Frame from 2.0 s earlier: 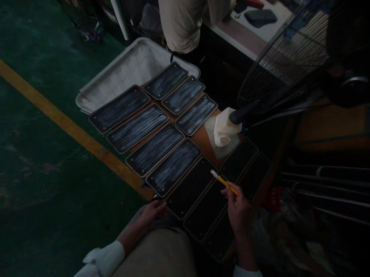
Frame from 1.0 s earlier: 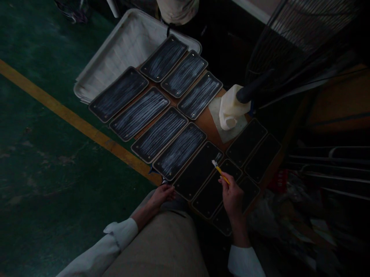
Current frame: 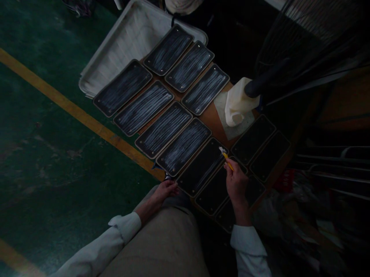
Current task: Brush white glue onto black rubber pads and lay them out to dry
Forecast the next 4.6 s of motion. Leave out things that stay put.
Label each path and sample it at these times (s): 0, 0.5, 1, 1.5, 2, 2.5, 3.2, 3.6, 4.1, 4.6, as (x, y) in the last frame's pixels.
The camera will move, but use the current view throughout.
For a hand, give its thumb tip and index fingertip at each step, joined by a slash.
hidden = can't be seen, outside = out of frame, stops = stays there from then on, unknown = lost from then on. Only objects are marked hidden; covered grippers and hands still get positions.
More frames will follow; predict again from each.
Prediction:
small yellow-handled glue brush: (227, 160) (190, 208) (223, 155) (192, 197) (208, 163) (197, 180) (247, 193) (253, 186) (223, 232) (252, 183)
right hand: (227, 165)/(226, 160) (193, 216)/(189, 210) (223, 161)/(222, 156) (195, 203)/(192, 197) (207, 171)/(206, 165) (196, 192)/(193, 185) (251, 202)/(248, 194) (254, 194)/(251, 187) (228, 242)/(222, 233) (252, 191)/(249, 183)

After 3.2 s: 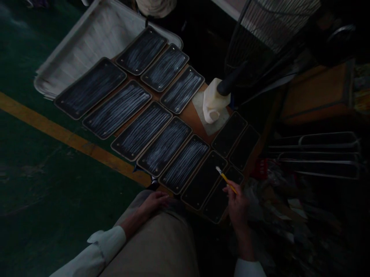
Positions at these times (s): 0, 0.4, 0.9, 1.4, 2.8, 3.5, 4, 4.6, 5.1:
small yellow-handled glue brush: (226, 180) (231, 174) (208, 221) (230, 171) (199, 213) (198, 214) (253, 195) (237, 217) (250, 207)
right hand: (229, 187)/(227, 182) (232, 180)/(229, 175) (213, 229)/(207, 223) (230, 178)/(227, 172) (203, 218)/(198, 212) (202, 221)/(198, 215) (255, 203)/(252, 196) (241, 227)/(235, 220) (254, 217)/(248, 209)

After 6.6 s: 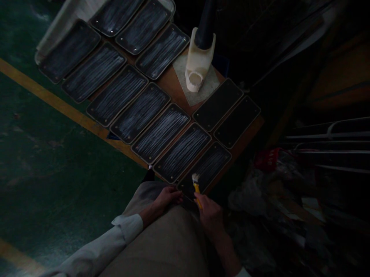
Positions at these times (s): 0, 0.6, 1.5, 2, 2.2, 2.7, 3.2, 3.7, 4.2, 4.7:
small yellow-handled glue brush: (198, 192) (210, 167) (203, 197) (262, 148) (273, 127) (275, 108) (254, 135) (272, 114) (252, 127) (247, 137)
left hand: (183, 193)/(182, 194) (183, 193)/(182, 194) (183, 194)/(181, 197) (201, 168)/(206, 168) (220, 142)/(227, 141) (225, 139)/(226, 138) stops
right hand: (198, 201)/(194, 195) (209, 176)/(207, 170) (206, 207)/(200, 200) (271, 154)/(263, 151) (280, 129)/(274, 128) (279, 108)/(273, 108) (256, 138)/(250, 136) (279, 116)/(272, 115) (253, 130)/(248, 128) (251, 141)/(245, 140)

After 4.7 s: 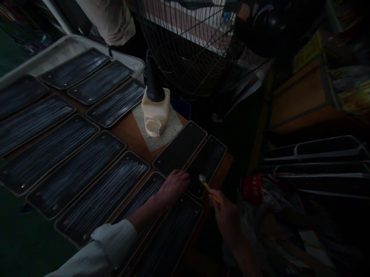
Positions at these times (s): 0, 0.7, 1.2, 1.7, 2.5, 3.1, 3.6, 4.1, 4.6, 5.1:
small yellow-handled glue brush: (209, 190) (209, 198) (218, 151) (203, 190) (209, 159) (211, 186) (211, 138) (187, 163) (186, 170) (204, 137)
left hand: (188, 187)/(189, 186) (189, 187)/(189, 186) (189, 187)/(190, 186) (186, 186)/(185, 187) (186, 186)/(185, 187) (186, 185)/(183, 187) (166, 169)/(171, 165) (164, 167)/(168, 165) stops
right hand: (213, 197)/(208, 193) (214, 204)/(209, 199) (219, 153)/(216, 151) (210, 193)/(205, 191) (209, 164)/(206, 161) (222, 187)/(219, 186) (213, 141)/(212, 139) (187, 169)/(185, 165) (194, 167)/(192, 168) (209, 138)/(208, 137)

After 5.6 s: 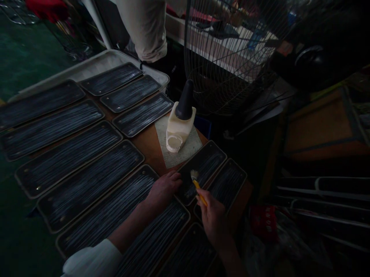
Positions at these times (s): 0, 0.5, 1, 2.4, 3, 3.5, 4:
small yellow-handled glue brush: (199, 189) (196, 192) (202, 183) (199, 192) (205, 188) (177, 144) (178, 149)
left hand: (178, 188)/(182, 187) (173, 187)/(175, 185) (171, 185)/(176, 181) (171, 184)/(178, 179) (171, 184)/(176, 181) (129, 222)/(140, 213) outside
right hand: (199, 199)/(194, 191) (199, 202)/(194, 195) (213, 179)/(210, 179) (206, 194)/(201, 191) (213, 193)/(208, 188) (181, 144)/(181, 142) (184, 168)/(195, 157)

